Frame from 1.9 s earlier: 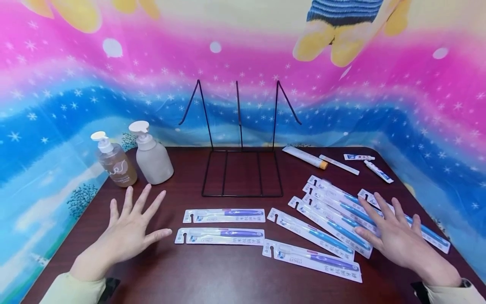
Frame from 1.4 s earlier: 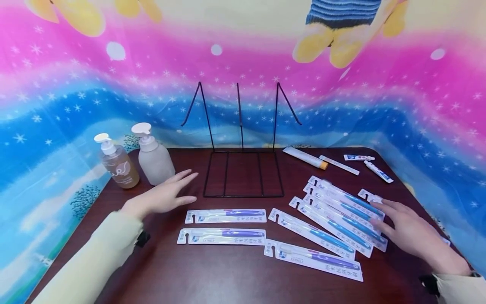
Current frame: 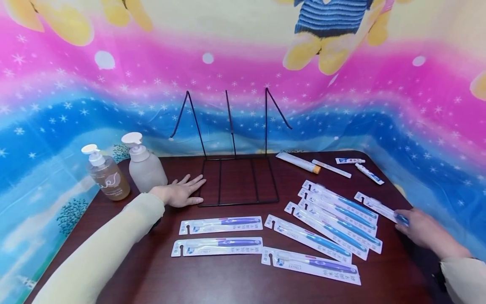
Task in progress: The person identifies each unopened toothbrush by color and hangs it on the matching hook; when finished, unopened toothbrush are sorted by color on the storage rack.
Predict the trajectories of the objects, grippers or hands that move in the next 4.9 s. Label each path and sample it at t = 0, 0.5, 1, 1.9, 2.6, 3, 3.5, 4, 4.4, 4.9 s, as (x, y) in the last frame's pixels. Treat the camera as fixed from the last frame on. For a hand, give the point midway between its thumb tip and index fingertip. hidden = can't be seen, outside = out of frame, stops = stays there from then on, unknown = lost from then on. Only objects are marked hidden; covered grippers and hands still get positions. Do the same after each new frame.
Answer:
packaged blue toothbrush: (395, 218) (394, 217) (402, 215) (305, 168) (282, 147) (270, 128) (267, 121) (264, 119) stops
right hand: (390, 221) (388, 218) (391, 210) (295, 163) (274, 140) (265, 117) (262, 114) (274, 121) (313, 169) (330, 199)

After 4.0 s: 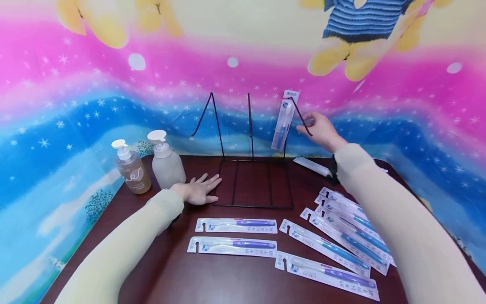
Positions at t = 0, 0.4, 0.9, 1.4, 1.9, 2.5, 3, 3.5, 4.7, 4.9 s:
packaged blue toothbrush: (349, 203) (349, 203) (363, 211) (365, 204) (358, 170) (317, 168) (302, 150) (293, 130) (289, 129) (289, 129)
right hand: (295, 125) (334, 176) (351, 208) (357, 205) (336, 173) (301, 167) (291, 149) (285, 131) (316, 176) (331, 197)

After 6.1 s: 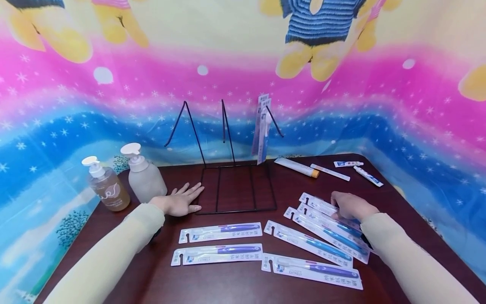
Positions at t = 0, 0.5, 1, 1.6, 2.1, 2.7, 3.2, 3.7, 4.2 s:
packaged blue toothbrush: (334, 214) (337, 211) (321, 172) (284, 168) (272, 152) (267, 138) stops
right hand: (328, 213) (328, 209) (315, 172) (279, 166) (267, 149) (264, 136) (265, 143) (297, 187) (323, 221)

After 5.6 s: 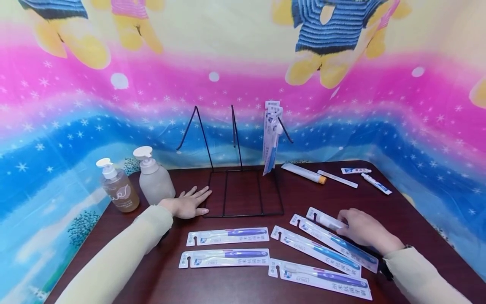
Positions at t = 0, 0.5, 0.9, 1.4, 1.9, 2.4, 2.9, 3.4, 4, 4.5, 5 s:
packaged blue toothbrush: (345, 231) (339, 190) (306, 182) (296, 174) (284, 157) (277, 149) stops
right hand: (333, 227) (332, 187) (304, 176) (293, 169) (282, 155) (278, 146) (280, 150) (292, 196) (306, 228) stops

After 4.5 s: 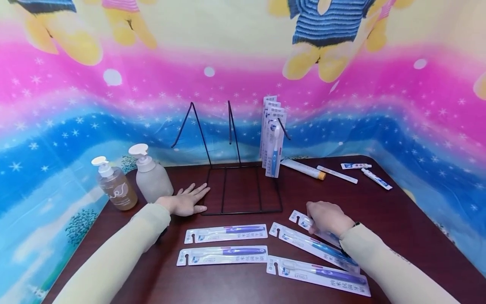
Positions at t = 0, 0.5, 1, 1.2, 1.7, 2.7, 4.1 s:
packaged blue toothbrush: (325, 234) (325, 234) (323, 225) (310, 204) (293, 176) (280, 153) (274, 151)
right hand: (306, 225) (306, 224) (303, 213) (297, 190) (287, 164) (276, 144) (293, 235)

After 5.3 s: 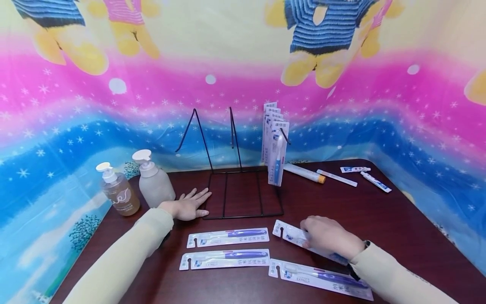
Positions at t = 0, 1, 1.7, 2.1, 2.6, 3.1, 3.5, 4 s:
packaged blue toothbrush: (316, 244) (291, 174) (283, 161) (281, 159) stops
packaged purple toothbrush: (320, 279) (320, 279) (320, 279) (320, 279) (320, 279) (315, 277) (309, 276) (309, 244)
right hand: (299, 239) (282, 167) (274, 156) (273, 157) (284, 184) (296, 263) (297, 273) (299, 245)

